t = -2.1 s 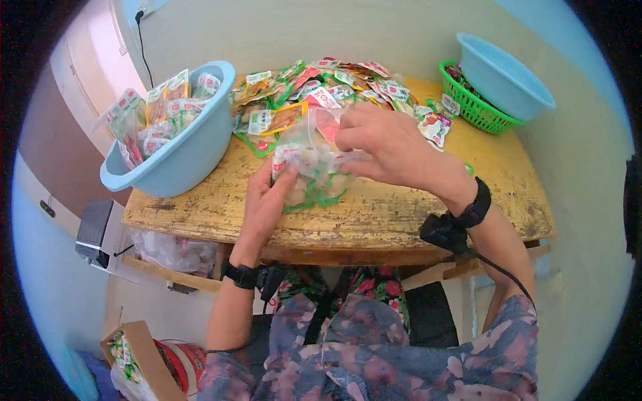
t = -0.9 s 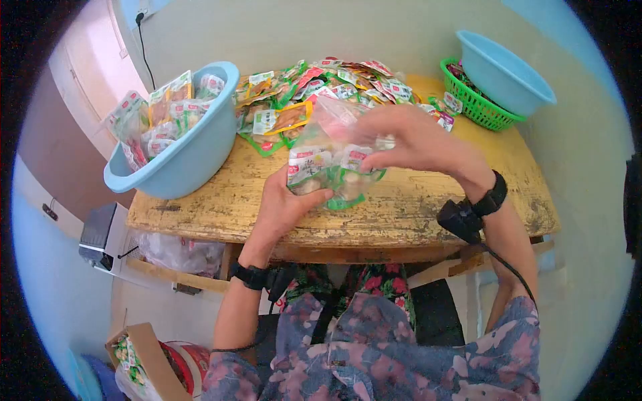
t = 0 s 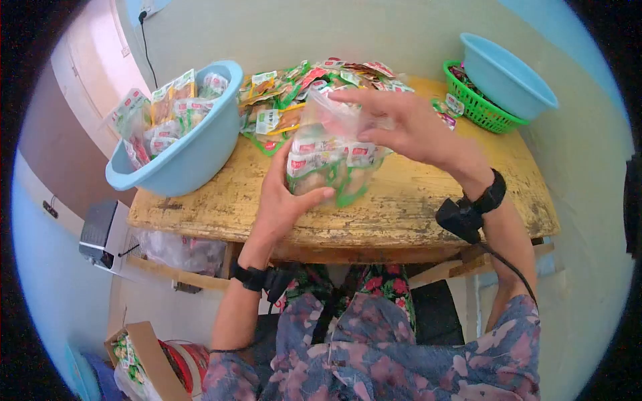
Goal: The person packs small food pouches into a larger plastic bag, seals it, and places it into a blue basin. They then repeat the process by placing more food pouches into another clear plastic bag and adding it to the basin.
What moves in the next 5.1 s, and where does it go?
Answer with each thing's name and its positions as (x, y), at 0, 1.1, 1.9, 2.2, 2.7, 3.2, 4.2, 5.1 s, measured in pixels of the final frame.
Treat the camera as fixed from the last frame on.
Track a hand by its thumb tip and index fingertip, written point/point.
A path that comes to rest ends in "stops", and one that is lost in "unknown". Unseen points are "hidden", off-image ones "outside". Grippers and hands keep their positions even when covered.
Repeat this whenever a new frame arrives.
clear zip bag of green food pouches: (335, 152) (344, 145) (338, 140) (338, 143) (339, 140) (339, 137) (355, 156) (348, 147)
left hand: (331, 190)/(300, 139) (309, 128)/(304, 119) (292, 105)/(291, 94) (296, 101)/(294, 96) (295, 89)/(298, 87) (293, 89)/(294, 88) (390, 93)/(380, 83) (306, 98)/(299, 96)
right hand: (363, 134)/(335, 95) (368, 105)/(351, 79) (397, 102)/(400, 97) (403, 96)/(396, 81) (394, 103)/(389, 96) (401, 87)/(388, 80) (410, 92)/(404, 88) (367, 90)/(365, 67)

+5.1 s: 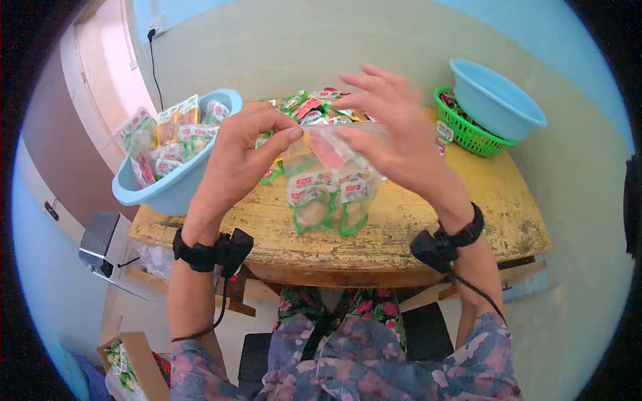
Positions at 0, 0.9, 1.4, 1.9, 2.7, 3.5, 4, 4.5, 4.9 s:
clear zip bag of green food pouches: (331, 180) (332, 177) (352, 197) (337, 182) (335, 191) (332, 179) (332, 173) (332, 173) (337, 182)
left hand: (294, 136)/(289, 134) (297, 138)/(291, 132) (366, 136)/(368, 114) (306, 138)/(299, 130) (307, 182)/(312, 172) (304, 174)/(309, 165) (288, 140)/(297, 133) (290, 136)/(288, 134) (295, 143)/(292, 146)
right hand: (347, 130)/(346, 109) (396, 138)/(391, 138) (392, 137)/(388, 134) (399, 137)/(396, 133) (364, 180)/(361, 177) (369, 161)/(359, 159) (384, 133)/(374, 122) (390, 130)/(377, 130) (385, 138)/(381, 146)

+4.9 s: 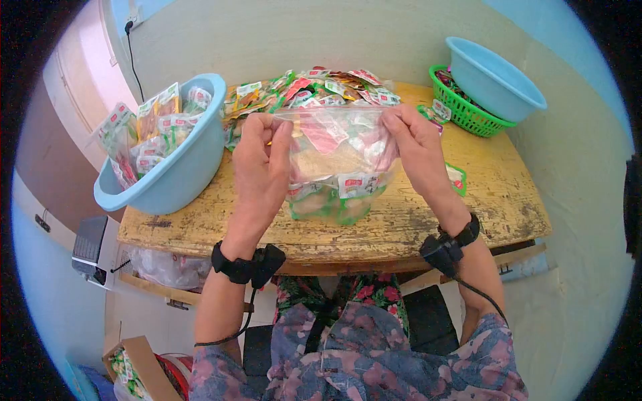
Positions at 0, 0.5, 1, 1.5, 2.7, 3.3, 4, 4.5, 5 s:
clear zip bag of green food pouches: (335, 168) (333, 191) (337, 190) (295, 120) (123, 105) (130, 135) (127, 130) stops
clear zip bag with red seal line: hidden hidden hidden hidden hidden hidden hidden (159, 257) (278, 215)
left hand: (286, 126)/(282, 130) (291, 152)/(289, 106) (343, 181)/(324, 180) (284, 86)/(264, 114) (114, 91)/(109, 104) (114, 125)/(104, 128) (151, 260)/(138, 253) (98, 264)/(100, 250) (207, 218)/(209, 199)
right hand: (387, 118)/(382, 127) (363, 169)/(361, 169) (369, 174)/(363, 172) (394, 158)/(389, 154) (381, 173)/(378, 170) (378, 174)/(377, 170) (380, 179)/(378, 175) (380, 178)/(378, 174) (347, 207)/(338, 171)

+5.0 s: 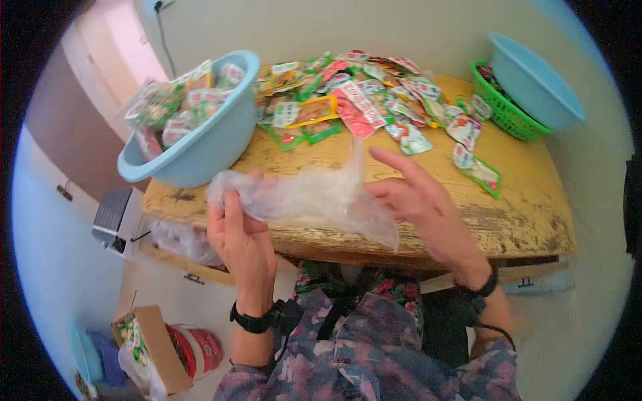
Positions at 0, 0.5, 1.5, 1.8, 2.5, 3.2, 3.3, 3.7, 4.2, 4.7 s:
clear zip bag with red seal line: (306, 197) (332, 203) (338, 203) (340, 202) (344, 196) (344, 196) (344, 196) (365, 182) (359, 185) (357, 188)
yellow-edged snack pouch: hidden hidden hidden hidden hidden (448, 181) (464, 193) (475, 201) (478, 211) (458, 228)
yellow-edged snack pouch: hidden hidden hidden hidden hidden (417, 163) (448, 181) stops
red and white snack pouch: hidden hidden hidden hidden hidden (426, 144) (434, 154) stops
left hand: (231, 195)/(235, 176) (239, 217)/(238, 174) (336, 220)/(337, 183) (362, 221)/(353, 182) (357, 215)/(361, 196) (357, 216)/(357, 195) (357, 214)/(357, 195) (404, 224)/(397, 195) (404, 233)/(390, 219) (406, 232)/(394, 225)
right hand: (381, 197)/(373, 157) (395, 189)/(409, 166) (398, 185)/(403, 166) (404, 186)/(405, 155) (406, 112)/(415, 97) (470, 187)/(465, 181) (483, 200)/(479, 191) (481, 212)/(501, 186) (492, 219)/(515, 193) (478, 222)/(488, 204)

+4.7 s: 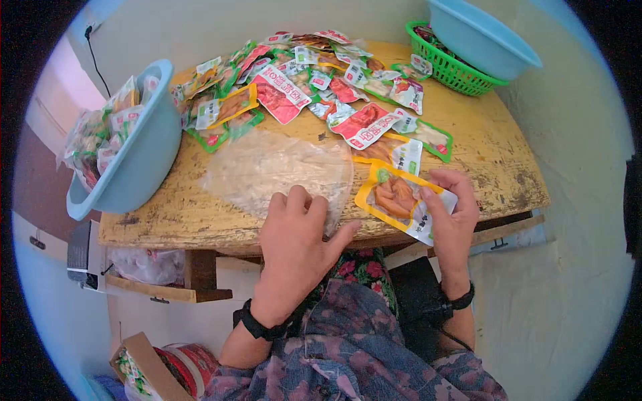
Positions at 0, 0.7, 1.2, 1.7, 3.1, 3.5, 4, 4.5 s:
clear zip bag with red seal line: (280, 178) (283, 170) (278, 172) (280, 173) (221, 194) (218, 191) (217, 184) (171, 139)
yellow-edged snack pouch: (403, 202) (396, 201) (377, 211) (371, 216) (262, 188) (259, 187) (263, 183) (198, 131)
left hand: (338, 218)/(323, 212) (311, 213)/(307, 209) (305, 208)/(297, 208) (306, 216)/(300, 216) (273, 235)/(273, 220) (280, 220)/(266, 211) (238, 211)/(235, 211) (135, 158)/(132, 157)
right hand: (426, 191)/(435, 170) (421, 186)/(428, 169) (400, 194)/(406, 178) (394, 191)/(398, 174) (310, 196)/(296, 179) (306, 149)/(296, 136) (278, 151)/(279, 147) (214, 67)/(213, 74)

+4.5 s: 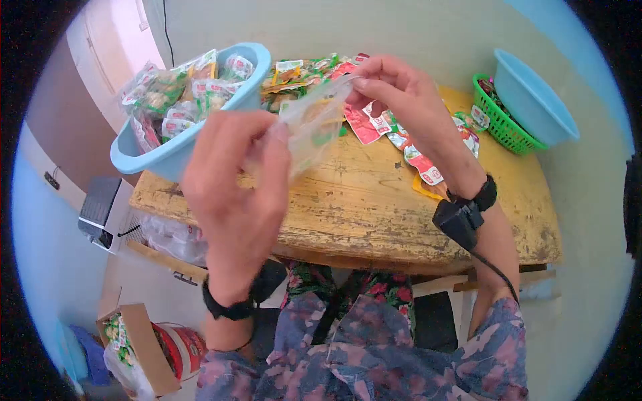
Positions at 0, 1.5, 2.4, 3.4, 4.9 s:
clear zip bag with red seal line: (301, 128) (362, 192) (356, 190) (350, 186) (316, 191)
yellow-edged snack pouch: (306, 128) (323, 184) (323, 184) (323, 184) (316, 190)
yellow-edged snack pouch: (427, 186) (442, 202) (440, 223) (427, 225) (417, 207)
left hand: (278, 134)/(273, 130) (362, 240)/(368, 217) (395, 229)/(386, 224) (384, 224)/(381, 225) (352, 235)/(351, 229)
right hand: (358, 80)/(352, 84) (457, 206)/(463, 201) (465, 221)/(471, 216) (446, 220)/(451, 214) (442, 202)/(444, 195)

